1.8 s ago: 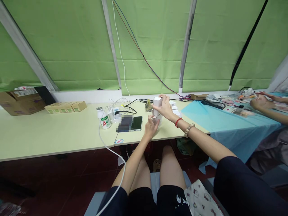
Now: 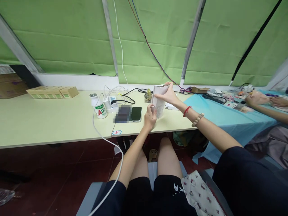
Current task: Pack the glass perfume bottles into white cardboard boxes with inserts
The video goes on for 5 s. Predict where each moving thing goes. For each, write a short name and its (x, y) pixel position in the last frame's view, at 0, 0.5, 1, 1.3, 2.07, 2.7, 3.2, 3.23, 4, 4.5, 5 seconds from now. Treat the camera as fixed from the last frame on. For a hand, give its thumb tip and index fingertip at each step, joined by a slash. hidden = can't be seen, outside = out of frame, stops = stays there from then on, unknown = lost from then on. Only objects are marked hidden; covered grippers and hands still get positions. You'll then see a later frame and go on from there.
white folded cardboard insert: (160, 94) (159, 95) (160, 94) (162, 95) (162, 95) (161, 99) (161, 101) (161, 100) (162, 94) (162, 95) (162, 98)
right hand: (155, 95)/(165, 84) (155, 97)/(163, 82) (157, 93)/(167, 85) (157, 95)/(166, 85) (153, 85)/(160, 84) (156, 98)/(159, 96) (157, 100)/(157, 95) (157, 101)/(157, 95) (160, 85)/(157, 82) (156, 92)/(158, 86) (157, 97)/(158, 94)

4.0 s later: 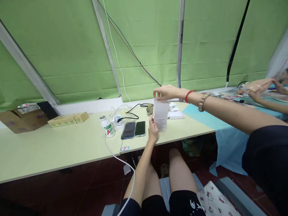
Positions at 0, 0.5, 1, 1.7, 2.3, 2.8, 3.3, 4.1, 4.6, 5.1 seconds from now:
white perfume box with rose picture: (161, 124) (161, 123) (164, 124) (158, 121) (155, 120) (156, 121) (155, 122) (155, 122) (158, 121) (154, 121)
white folded cardboard insert: (161, 108) (161, 109) (162, 111) (157, 109) (161, 107) (158, 108) (157, 109) (168, 121) stops
white folded cardboard insert: hidden hidden hidden hidden hidden hidden hidden (154, 113) (157, 111) (172, 98)
left hand: (155, 121)/(153, 115) (155, 121)/(153, 116) (161, 122)/(154, 115) (155, 121)/(150, 115) (155, 121)/(151, 115) (157, 121)/(151, 119) (157, 121)/(153, 119) (151, 121)/(148, 118) (153, 121)/(150, 118) (149, 119)/(140, 118)
right hand: (158, 100)/(155, 98) (156, 107)/(156, 101) (157, 111)/(158, 107) (157, 109)/(154, 94) (158, 104)/(163, 95) (153, 103)/(159, 99) (152, 107)/(157, 99) (160, 119)/(158, 109) (156, 108)/(157, 107) (177, 96)/(178, 96)

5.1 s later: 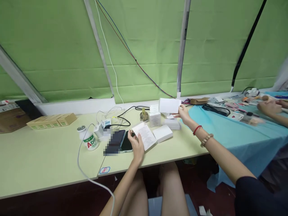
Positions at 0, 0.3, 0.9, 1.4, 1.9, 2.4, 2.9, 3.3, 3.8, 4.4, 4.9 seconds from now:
white perfume box with rose picture: (145, 136) (144, 131) (141, 129) (141, 129) (141, 129) (141, 129) (141, 129) (144, 132) (145, 130) (142, 118) (147, 122)
white folded cardboard insert: (162, 133) (162, 133) (162, 133) (157, 137) (172, 118) (176, 120) stops
white folded cardboard insert: (170, 106) (166, 103) (147, 116) (137, 116) (141, 116) (155, 117) (161, 118) (166, 116) (165, 114) (147, 100) (146, 105)
left hand: (139, 134)/(130, 130) (137, 125)/(129, 122) (145, 114)/(144, 115) (135, 114)/(134, 117) (137, 115)/(139, 118) (153, 124)/(149, 116) (147, 122)/(150, 119) (154, 131)/(151, 125) (148, 128)/(143, 124) (149, 122)/(140, 117) (151, 126)/(142, 119)
right hand: (176, 105)/(177, 105) (170, 106)/(171, 104) (157, 115)/(156, 111) (162, 146)/(151, 133) (168, 118)/(167, 110) (149, 123)/(163, 107) (156, 119)/(166, 108) (162, 115)/(171, 109) (160, 114)/(171, 109) (143, 98)/(147, 85) (143, 109)/(142, 95)

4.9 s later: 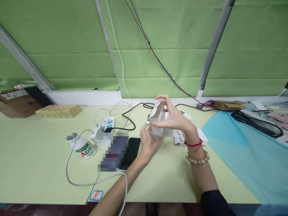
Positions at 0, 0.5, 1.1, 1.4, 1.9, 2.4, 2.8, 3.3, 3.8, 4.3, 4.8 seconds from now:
white perfume box with rose picture: (156, 132) (153, 135) (161, 141) (161, 141) (162, 141) (162, 141) (160, 142) (161, 140) (160, 141) (161, 139) (163, 143)
white folded cardboard insert: (158, 118) (162, 133) (159, 126) (162, 124) (162, 124) (162, 127) (159, 128) (159, 127) (158, 126) (163, 125) (164, 120)
left hand: (161, 137)/(150, 127) (157, 135)/(152, 126) (163, 137)/(151, 127) (163, 136)/(153, 130) (163, 137)/(152, 134) (163, 136)/(156, 129) (164, 138)/(152, 131) (162, 136)/(152, 128) (162, 137)/(152, 127) (163, 138)/(154, 128) (158, 134)/(153, 126)
right hand: (153, 123)/(155, 100) (156, 129)/(153, 113) (157, 127)/(157, 114) (161, 122)/(163, 114) (158, 122)/(161, 116) (157, 125)/(164, 119) (153, 126)/(161, 122) (151, 122)/(163, 121) (150, 120)/(158, 118) (158, 122)/(163, 118) (162, 118)/(163, 112)

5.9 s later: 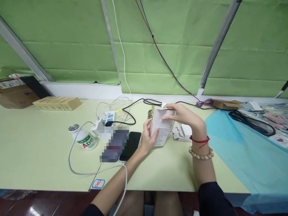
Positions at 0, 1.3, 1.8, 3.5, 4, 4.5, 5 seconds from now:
white perfume box with rose picture: (160, 134) (157, 133) (156, 132) (155, 150) stops
white folded cardboard insert: (163, 118) (156, 116) hidden hidden hidden hidden hidden
left hand: (158, 129)/(151, 119) (149, 121)/(150, 122) (147, 121)/(147, 124) (161, 138)/(166, 146) unknown
right hand: (162, 117)/(163, 115) (163, 114)/(161, 112) (160, 123)/(155, 120) (154, 113)/(151, 109) (154, 113)/(152, 112) (153, 115)/(151, 112) (152, 115)/(149, 111)

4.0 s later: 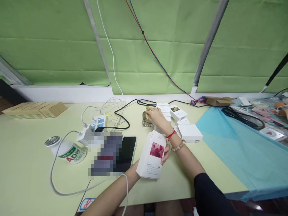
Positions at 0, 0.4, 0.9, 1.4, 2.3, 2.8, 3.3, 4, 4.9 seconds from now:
white perfume box with rose picture: (153, 156) (153, 156) (154, 156) (154, 156) (155, 156) (153, 157) (154, 158) (154, 160) (149, 163)
pinkish glass perfume bottle with gold cap: (147, 119) (147, 120) (147, 121) (147, 124) (139, 126) stops
right hand: (149, 116)/(146, 114) (148, 117)/(146, 114) (146, 117)/(144, 114) (146, 119)/(143, 118) (149, 124)/(145, 119) (147, 116)/(146, 115) (166, 98)/(164, 100) (159, 105)/(156, 105) (151, 113)/(147, 114)

